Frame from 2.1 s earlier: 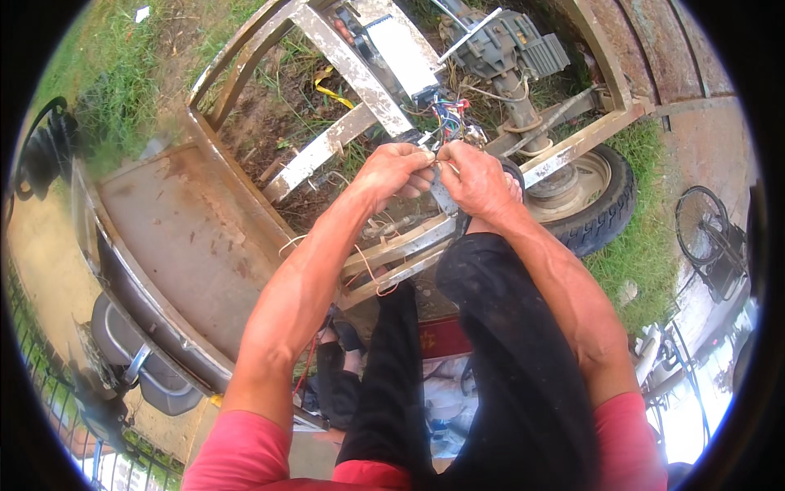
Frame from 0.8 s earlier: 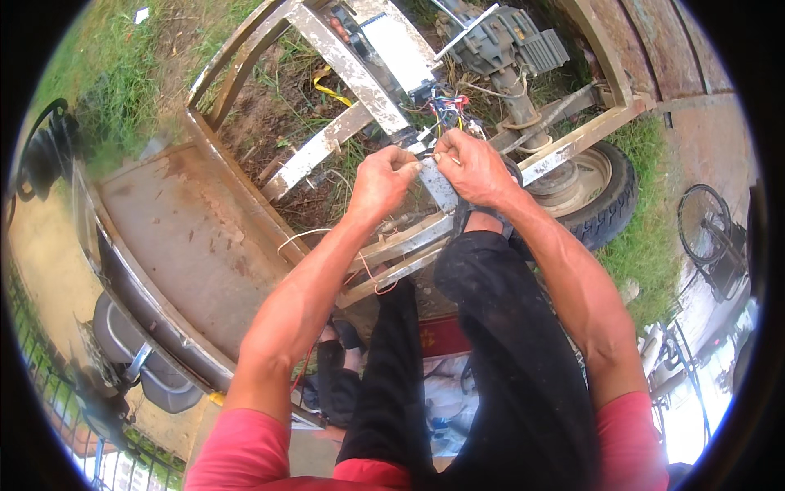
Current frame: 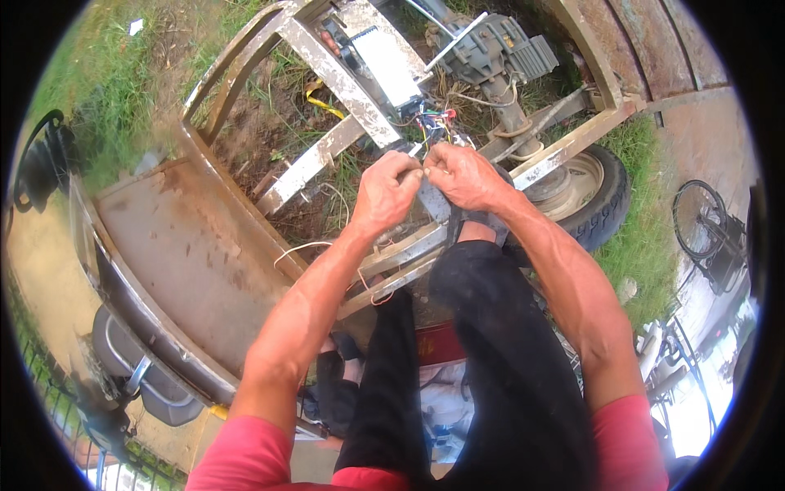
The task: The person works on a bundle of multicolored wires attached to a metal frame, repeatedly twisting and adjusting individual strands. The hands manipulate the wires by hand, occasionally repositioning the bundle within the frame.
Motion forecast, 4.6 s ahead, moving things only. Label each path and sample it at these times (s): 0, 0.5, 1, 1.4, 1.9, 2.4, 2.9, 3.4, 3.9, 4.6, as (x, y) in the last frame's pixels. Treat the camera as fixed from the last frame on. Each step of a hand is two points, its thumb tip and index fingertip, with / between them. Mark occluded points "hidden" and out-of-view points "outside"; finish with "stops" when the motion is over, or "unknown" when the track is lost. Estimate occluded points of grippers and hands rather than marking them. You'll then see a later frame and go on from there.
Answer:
left hand: (416, 172)/(418, 170) (405, 162)/(413, 167) (422, 177)/(420, 187) (418, 186)/(416, 177) (425, 186)/(421, 191) (426, 177)/(418, 180) (433, 180)/(427, 179) (432, 172)/(437, 173) (435, 169)/(438, 162) (444, 163)/(446, 162)
right hand: (431, 171)/(433, 166) (433, 173)/(434, 166) (433, 179)/(435, 171) (430, 175)/(433, 173) (435, 178)/(435, 169) (442, 176)/(445, 162) (442, 181)/(445, 174) (441, 178)/(445, 173) (444, 177)/(445, 174) (447, 174)/(449, 172)

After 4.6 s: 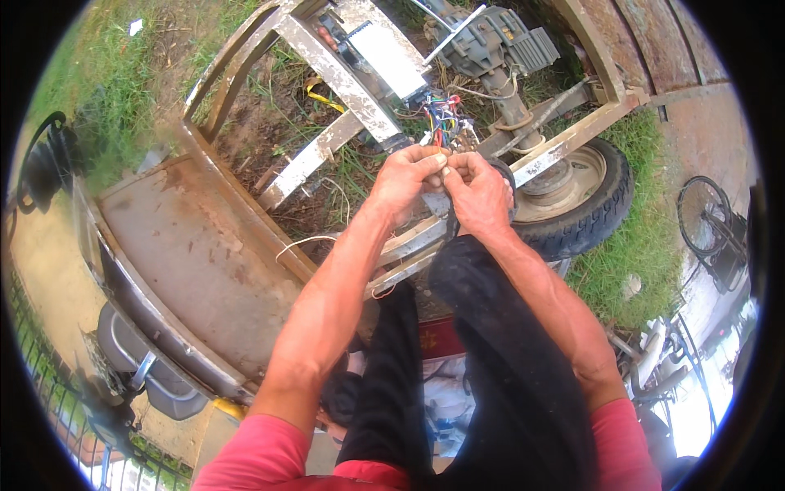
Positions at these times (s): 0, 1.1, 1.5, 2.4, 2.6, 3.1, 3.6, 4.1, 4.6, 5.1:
bundle of multicolored wires: (442, 122) (439, 117) (451, 107) (461, 110) (463, 111) (455, 114) (453, 113) (450, 116) (445, 114) (442, 120)
left hand: (442, 158)/(445, 157) (442, 148)/(443, 151) (450, 142)/(458, 147) (443, 225)/(452, 225) (422, 255)/(429, 245) (398, 276)/(404, 264) (397, 282)/(403, 272) (401, 281)/(406, 274) (397, 254)/(399, 245) (346, 75)/(332, 62)
right hand: (446, 169)/(448, 167) (444, 166)/(449, 162) (463, 144)/(460, 155) (476, 130)/(474, 142) (471, 132)/(468, 144) (462, 136)/(458, 147) (459, 142)/(458, 150) (453, 146)/(454, 152) (448, 151)/(452, 154) (441, 160)/(445, 159)

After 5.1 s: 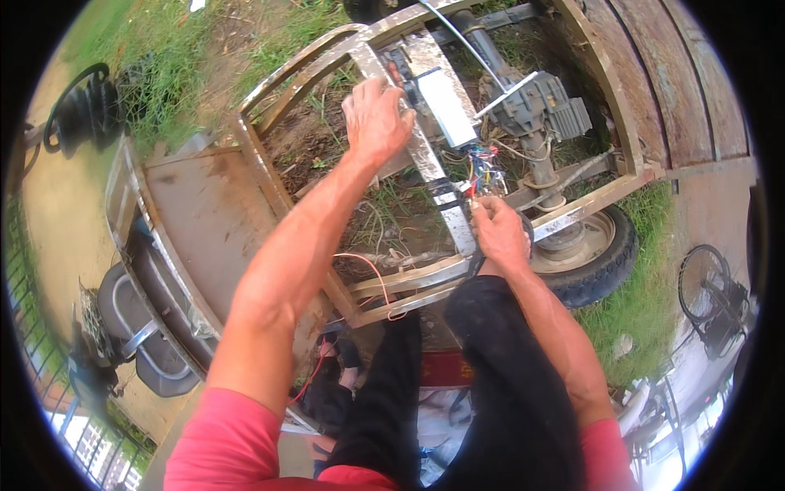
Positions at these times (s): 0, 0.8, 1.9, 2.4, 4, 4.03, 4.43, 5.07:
black electrical tape roll: hidden (398, 87) (465, 222) (471, 231) (475, 225) stops
left hand: (410, 114)/(399, 97) (411, 95)/(396, 74) (452, 212)/(468, 228) (468, 228)/(472, 237) (472, 241)/(469, 225) (472, 241)/(469, 225) stops
right hand: (475, 206)/(477, 205) (474, 213)/(475, 206) (474, 220)/(473, 205) (475, 225)/(471, 216) (480, 221)/(474, 214) stops

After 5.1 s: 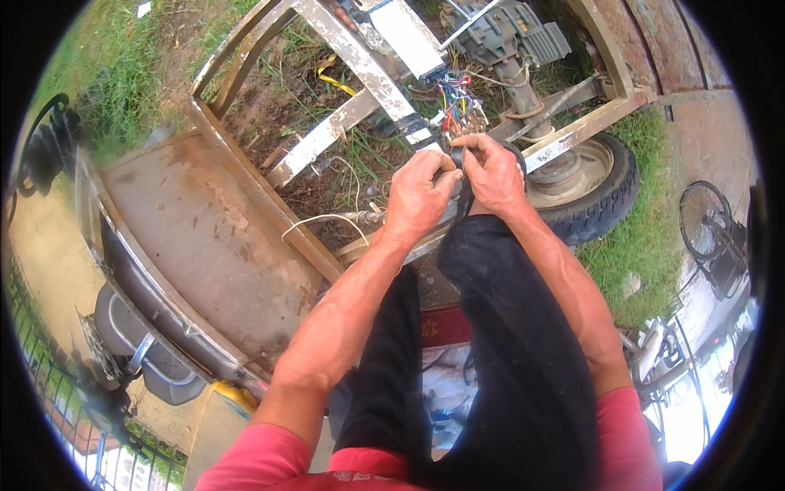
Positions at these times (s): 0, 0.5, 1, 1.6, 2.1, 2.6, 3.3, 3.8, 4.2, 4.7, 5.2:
left hand: (454, 176)/(449, 169) (443, 169)/(440, 158) (438, 170)/(430, 169) (441, 173)/(434, 160) (435, 168)/(434, 148) (435, 163)/(433, 153) (441, 164)/(442, 161) (439, 158)/(443, 154) (446, 161)/(445, 153) stops
right hand: (464, 153)/(457, 143) (464, 154)/(460, 146) (457, 158)/(455, 148) (456, 160)/(454, 146) (448, 170)/(449, 157) (451, 173)/(451, 161) (453, 174)/(452, 163) (459, 168)/(453, 158) (465, 163)/(457, 156) (461, 168)/(456, 157) (457, 169)/(456, 155)

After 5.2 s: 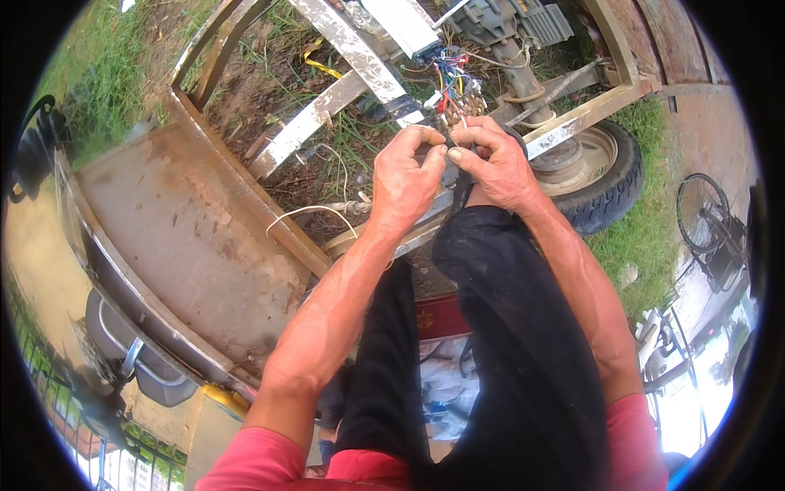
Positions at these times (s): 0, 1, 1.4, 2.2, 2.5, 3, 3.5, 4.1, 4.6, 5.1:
right hand: (453, 155)/(452, 140) (448, 164)/(457, 150) stops

